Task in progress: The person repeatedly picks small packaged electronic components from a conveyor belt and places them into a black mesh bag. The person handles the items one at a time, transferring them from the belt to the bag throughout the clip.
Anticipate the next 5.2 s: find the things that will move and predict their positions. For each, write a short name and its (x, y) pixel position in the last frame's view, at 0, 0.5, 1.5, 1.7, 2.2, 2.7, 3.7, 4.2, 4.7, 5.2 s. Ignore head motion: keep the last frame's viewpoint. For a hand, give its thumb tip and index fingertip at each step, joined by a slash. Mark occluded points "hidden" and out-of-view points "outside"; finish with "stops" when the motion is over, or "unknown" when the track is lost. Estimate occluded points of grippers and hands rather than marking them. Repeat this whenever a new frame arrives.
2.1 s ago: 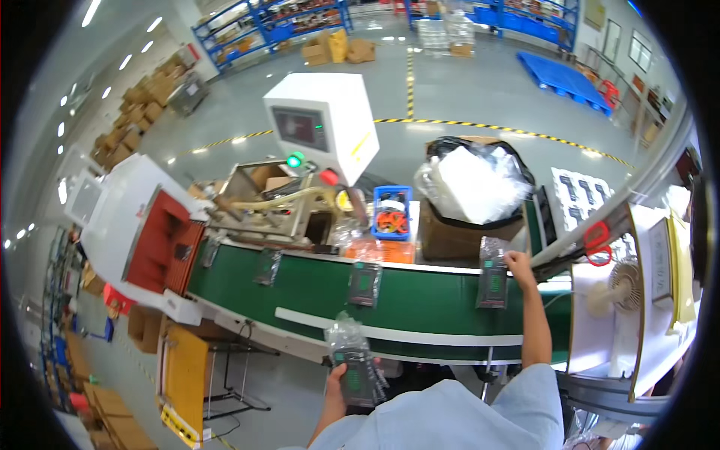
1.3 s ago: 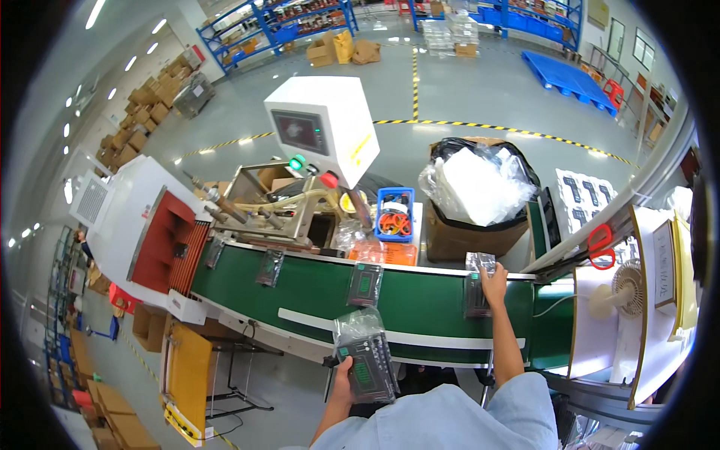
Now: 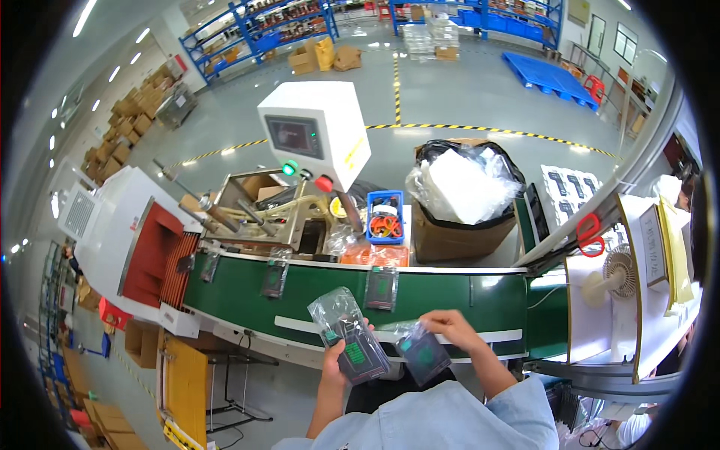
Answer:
stack of bagged black packages: (352, 341) (362, 360) (363, 372) (343, 367) hidden hidden hidden hidden hidden hidden
black package in clear bag: (421, 352) (479, 288) (439, 291) stops
black package in clear bag: hidden hidden hidden (362, 375) (458, 310) (523, 286) (463, 283) stops
black package in clear bag: hidden hidden hidden hidden (307, 356) (353, 357) (365, 360) (368, 370) (392, 365) (461, 347)
left hand: (344, 342)/(355, 320) (348, 358)/(367, 342) (354, 369)/(356, 358) (331, 364)/(338, 355) (284, 353)/(301, 337) (329, 353)/(347, 341) (361, 361)/(365, 354) (362, 377)/(368, 368) (385, 366)/(391, 351) (374, 331)/(388, 333)
right hand: (426, 325)/(420, 322) (488, 271)/(489, 272) (378, 352)/(377, 355) (373, 360)/(373, 360) (477, 287)/(474, 292) (531, 261)/(532, 262) (427, 297)/(427, 294) (399, 321)/(396, 313) (411, 354)/(408, 353) (474, 329)/(471, 331)

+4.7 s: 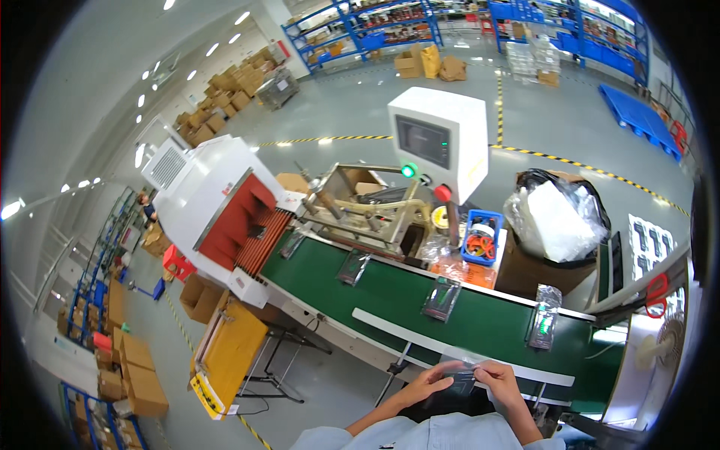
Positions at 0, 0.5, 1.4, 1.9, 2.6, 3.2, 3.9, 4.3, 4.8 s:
black package in clear bag: (459, 380) (512, 380) (554, 328) (544, 322) (446, 297) stops
left hand: (451, 380)/(459, 367) (453, 344)/(464, 349) (434, 379)/(441, 379) (400, 384)/(407, 384) (516, 447)/(521, 442) (592, 438)/(588, 424) outside/(580, 443) outside outside
right hand: (477, 374)/(474, 373) (538, 364)/(535, 366) (571, 313)/(570, 316) (560, 306)/(564, 309) outside outside outside outside outside

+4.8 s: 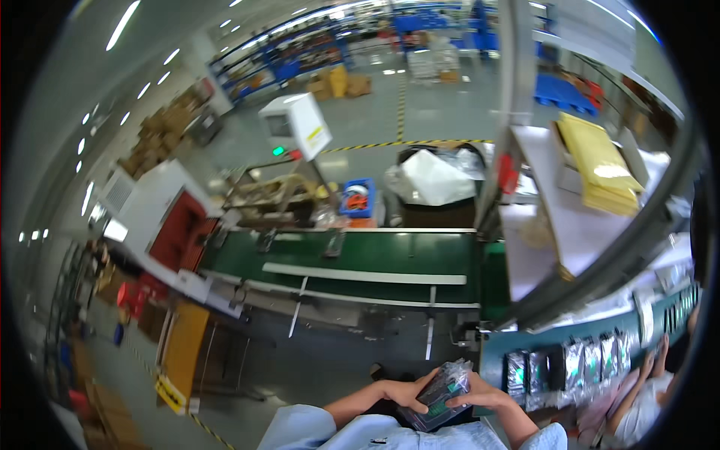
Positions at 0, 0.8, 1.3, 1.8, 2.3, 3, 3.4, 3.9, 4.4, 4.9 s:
thick stack of bagged black packages: (439, 397) (321, 350) (298, 308) (307, 316) (309, 316) (299, 299) (273, 280) (289, 289) (301, 292) (295, 293)
black package in clear bag: hidden hidden (363, 284) (418, 250) (370, 244) (317, 233) stops
black package in clear bag: hidden hidden hidden hidden hidden (247, 204) (317, 212) (407, 230) (332, 193) (332, 193)
left hand: (425, 408)/(437, 371) (297, 364)/(318, 351) (285, 312)/(302, 298) (296, 316)/(311, 305) (298, 317)/(312, 307) (283, 315)/(294, 303) (256, 295)/(270, 282) (270, 300)/(284, 288) (281, 309)/(293, 296) (282, 308)/(292, 296)
right hand: (450, 403)/(449, 378) (339, 325)/(344, 323) (384, 271)/(384, 275) (427, 234)/(428, 240) (375, 234)/(386, 234) (319, 270)/(320, 272) (387, 243)/(387, 248) (446, 237)/(449, 240) (369, 246)/(373, 251) (311, 264)/(313, 265)

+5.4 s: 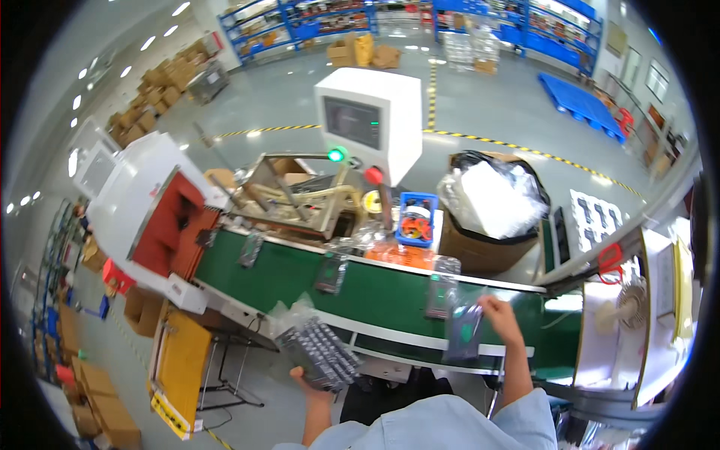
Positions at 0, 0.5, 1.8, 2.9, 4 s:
thick stack of bagged black packages: (316, 349) (340, 349) (341, 369) (311, 348) (342, 354)
black package in clear bag: (441, 290) (441, 290) (371, 293) (290, 255) (290, 255)
black package in clear bag: (464, 328) (514, 300) (392, 283) stops
black package in clear bag: hidden hidden hidden (487, 335) (500, 296)
left hand: (298, 368)/(312, 343) (315, 370)/(334, 344) (329, 387)/(339, 369) (296, 369)/(312, 335) (320, 371)/(332, 351)
right hand: (484, 305)/(480, 309) (522, 285)/(522, 286) (390, 286)/(393, 283) (504, 307)/(500, 310) (512, 280)/(517, 281)

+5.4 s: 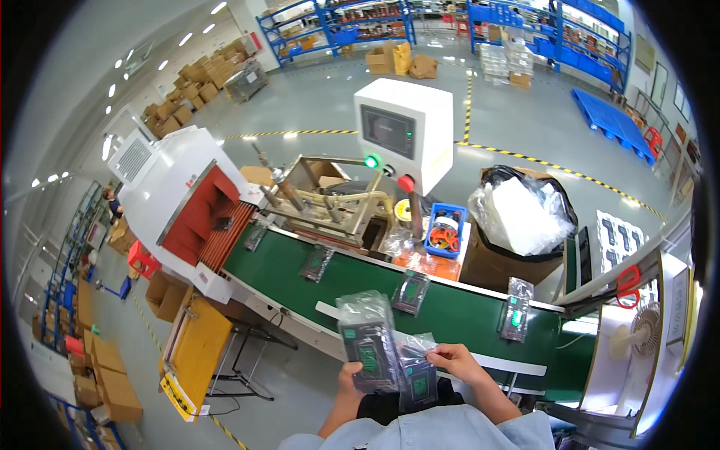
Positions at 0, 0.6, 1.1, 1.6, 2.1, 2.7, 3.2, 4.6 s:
thick stack of bagged black packages: (369, 346) (372, 354) (365, 358) (373, 354) (389, 362) (373, 351) (337, 334) (352, 350)
black package in clear bag: (417, 375) (560, 328) (532, 320) (516, 314) (411, 289) stops
black package in clear bag: hidden hidden hidden hidden hidden (407, 382) (477, 347) (513, 313)
left hand: (358, 363)/(379, 340) (353, 365)/(378, 343) (345, 373)/(365, 351) (359, 367)/(378, 352) (382, 378)/(393, 359) (367, 364)/(380, 352) (325, 346)/(345, 325) (334, 359)/(356, 343)
right hand: (431, 356)/(427, 357) (573, 303)/(572, 308) (543, 303)/(543, 305) (528, 297)/(531, 298) (413, 351)/(407, 347) (416, 359)/(413, 360) (498, 330)/(494, 332) (528, 298)/(528, 299)

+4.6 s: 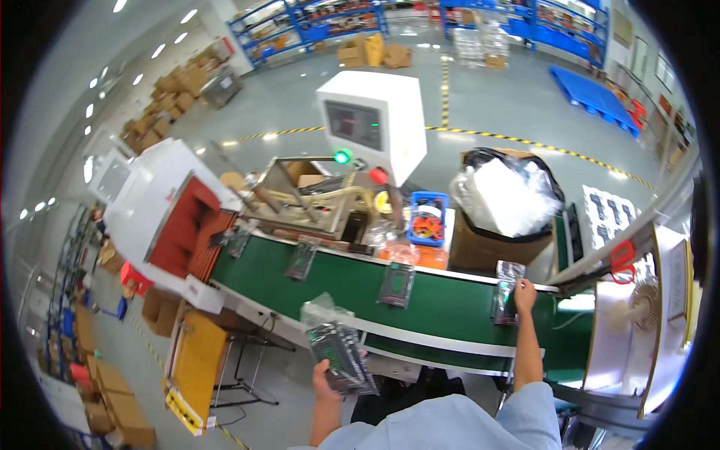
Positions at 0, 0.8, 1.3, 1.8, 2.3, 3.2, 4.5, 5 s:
thick stack of bagged black packages: (340, 351) (374, 363) (352, 366) (282, 373) (255, 376) (295, 381) (194, 338) (195, 326)
black package in clear bag: hidden hidden hidden (305, 398) (274, 390) (355, 396) hidden hidden
left hand: (323, 361)/(344, 343) (368, 378)/(378, 366) (347, 379)/(355, 363) (276, 382)/(285, 374) (251, 386)/(259, 377) (281, 393)/(305, 374) (196, 354)/(201, 351) (187, 330)/(194, 327)
right hand: (520, 280)/(520, 281) (403, 333)/(402, 336) (372, 355)/(369, 354) (307, 381)/(308, 378) (275, 387)/(276, 381) (358, 374)/(359, 372) (211, 225)/(212, 225) (212, 252)/(213, 252)

